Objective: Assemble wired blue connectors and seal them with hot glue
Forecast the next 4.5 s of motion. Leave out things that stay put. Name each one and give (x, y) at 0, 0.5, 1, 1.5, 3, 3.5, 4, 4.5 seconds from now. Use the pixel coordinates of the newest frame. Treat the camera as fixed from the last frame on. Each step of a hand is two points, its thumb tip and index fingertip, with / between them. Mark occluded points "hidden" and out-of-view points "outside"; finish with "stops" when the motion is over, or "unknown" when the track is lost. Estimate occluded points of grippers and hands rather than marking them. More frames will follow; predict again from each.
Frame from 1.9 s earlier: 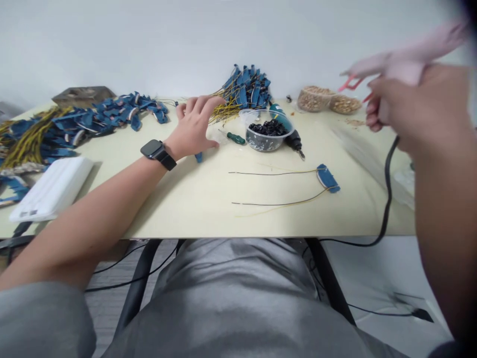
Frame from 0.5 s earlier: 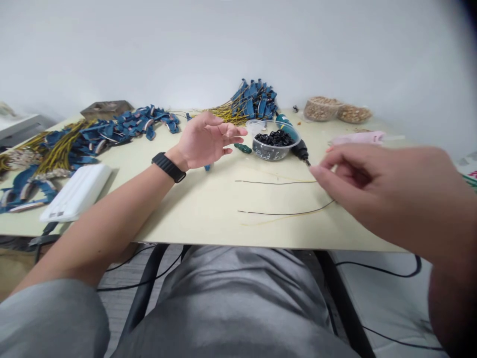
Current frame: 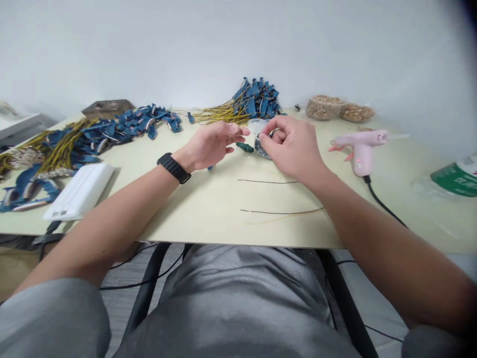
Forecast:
left hand: (239, 125)/(232, 140) (240, 139)/(233, 142) (241, 126)/(241, 140) (250, 137)/(240, 146) (251, 137)/(241, 145) (248, 132)/(248, 138) (252, 141)/(242, 146) (250, 134)/(248, 142)

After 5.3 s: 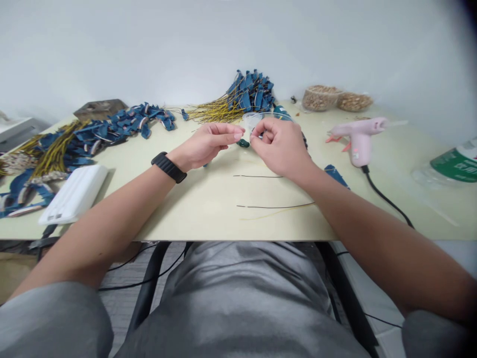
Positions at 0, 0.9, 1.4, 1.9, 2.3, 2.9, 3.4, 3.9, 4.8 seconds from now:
left hand: (246, 134)/(239, 138) (243, 133)/(227, 142) (235, 140)/(220, 141) (240, 130)/(233, 138) (243, 132)/(236, 137) (245, 134)/(242, 137) (251, 135)/(246, 140) stops

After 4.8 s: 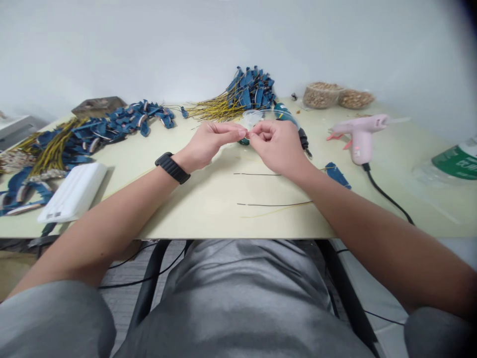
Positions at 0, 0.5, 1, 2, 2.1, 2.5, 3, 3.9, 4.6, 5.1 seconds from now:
thin yellow wire: (244, 132) (245, 133) (245, 133) (244, 132) (244, 132) (243, 134) (242, 134) (235, 133) (222, 125) (242, 135)
left hand: (251, 133)/(245, 137) (250, 135)/(246, 139) (247, 132)/(244, 137) (244, 127)/(242, 136) (243, 126)/(242, 136) (242, 127)/(241, 135) (242, 128)/(242, 137) (237, 126)/(236, 132) (225, 118)/(220, 128) (249, 139)/(247, 133)
right hand: (247, 139)/(251, 145) (247, 139)/(252, 145) (247, 137)/(251, 144) (249, 129)/(247, 140) (248, 131)/(248, 140) (246, 131)/(249, 140) (245, 131)/(248, 138) (249, 130)/(251, 137) (240, 124)/(251, 138) (243, 130)/(247, 144)

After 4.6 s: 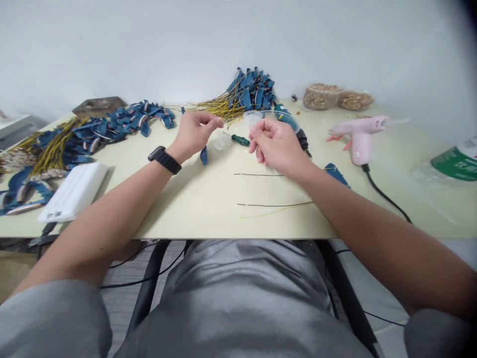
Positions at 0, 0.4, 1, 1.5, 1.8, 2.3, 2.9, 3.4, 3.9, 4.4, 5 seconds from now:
thin yellow wire: (222, 125) (242, 135) (217, 124) (223, 129) (226, 130) (182, 154) (232, 133) (233, 137) (236, 138) (231, 141) (238, 134)
left hand: (226, 119)/(221, 129) (249, 140)/(248, 134) (222, 119)/(220, 124) (221, 129)/(223, 133) (227, 128)/(225, 132) (208, 113)/(195, 108) (239, 138)/(223, 138) (248, 139)/(234, 141) (250, 141)/(239, 145) (247, 140)/(228, 142) (243, 139)/(225, 142)
right hand: (240, 125)/(251, 138) (243, 131)/(247, 145) (251, 129)/(244, 130) (254, 132)/(246, 132) (253, 134)/(246, 132) (253, 136)/(247, 134) (237, 142)/(240, 147) (233, 139)/(242, 148) (243, 141)/(251, 152) (252, 133)/(262, 146) (245, 133)/(254, 139)

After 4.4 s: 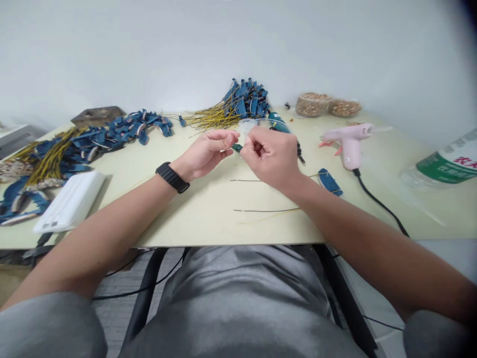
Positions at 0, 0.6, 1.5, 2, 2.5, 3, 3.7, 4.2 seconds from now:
thin yellow wire: (226, 149) (233, 142) (237, 143) (243, 137) (222, 134) (229, 142) (223, 147) (221, 147)
left hand: (242, 148)/(224, 151) (238, 147)/(221, 150) (239, 149)/(227, 152) (251, 136)/(247, 138) (231, 121)/(219, 129) (245, 142)/(228, 142) (240, 147)/(229, 147) (237, 143)/(228, 147)
right hand: (246, 142)/(256, 154) (240, 141)/(248, 147) (242, 138)/(244, 151) (240, 137)/(254, 149) (239, 121)/(241, 137) (234, 125)/(247, 149) (227, 141)/(242, 158) (228, 144)/(243, 160)

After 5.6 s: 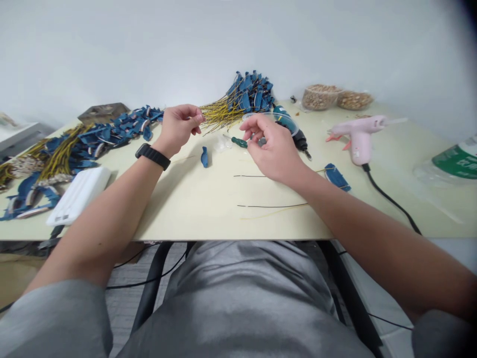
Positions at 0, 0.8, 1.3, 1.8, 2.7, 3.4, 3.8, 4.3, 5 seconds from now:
small blue connector shell: (205, 157) (205, 157) (205, 157) (205, 157) (205, 157) (205, 157) (205, 157) (208, 158) (217, 145)
thin yellow wire: (200, 121) (199, 129) (186, 147) (178, 159) (198, 145) (198, 152) (205, 153) (209, 151) (223, 136)
left hand: (207, 115)/(200, 119) (206, 126)/(193, 126) (196, 143)/(188, 140) (191, 157)/(189, 155) (203, 156)/(204, 150) (212, 149)/(208, 140) (210, 173)/(212, 142) (217, 172)/(212, 153) (222, 166)/(225, 135)
right hand: (252, 147)/(241, 134) (250, 148)/(240, 138) (248, 151)/(238, 140) (247, 154)/(238, 143) (214, 147)/(216, 151) (216, 152)/(218, 156) (217, 151)/(219, 154) (218, 148)/(220, 153) (223, 135)/(225, 141)

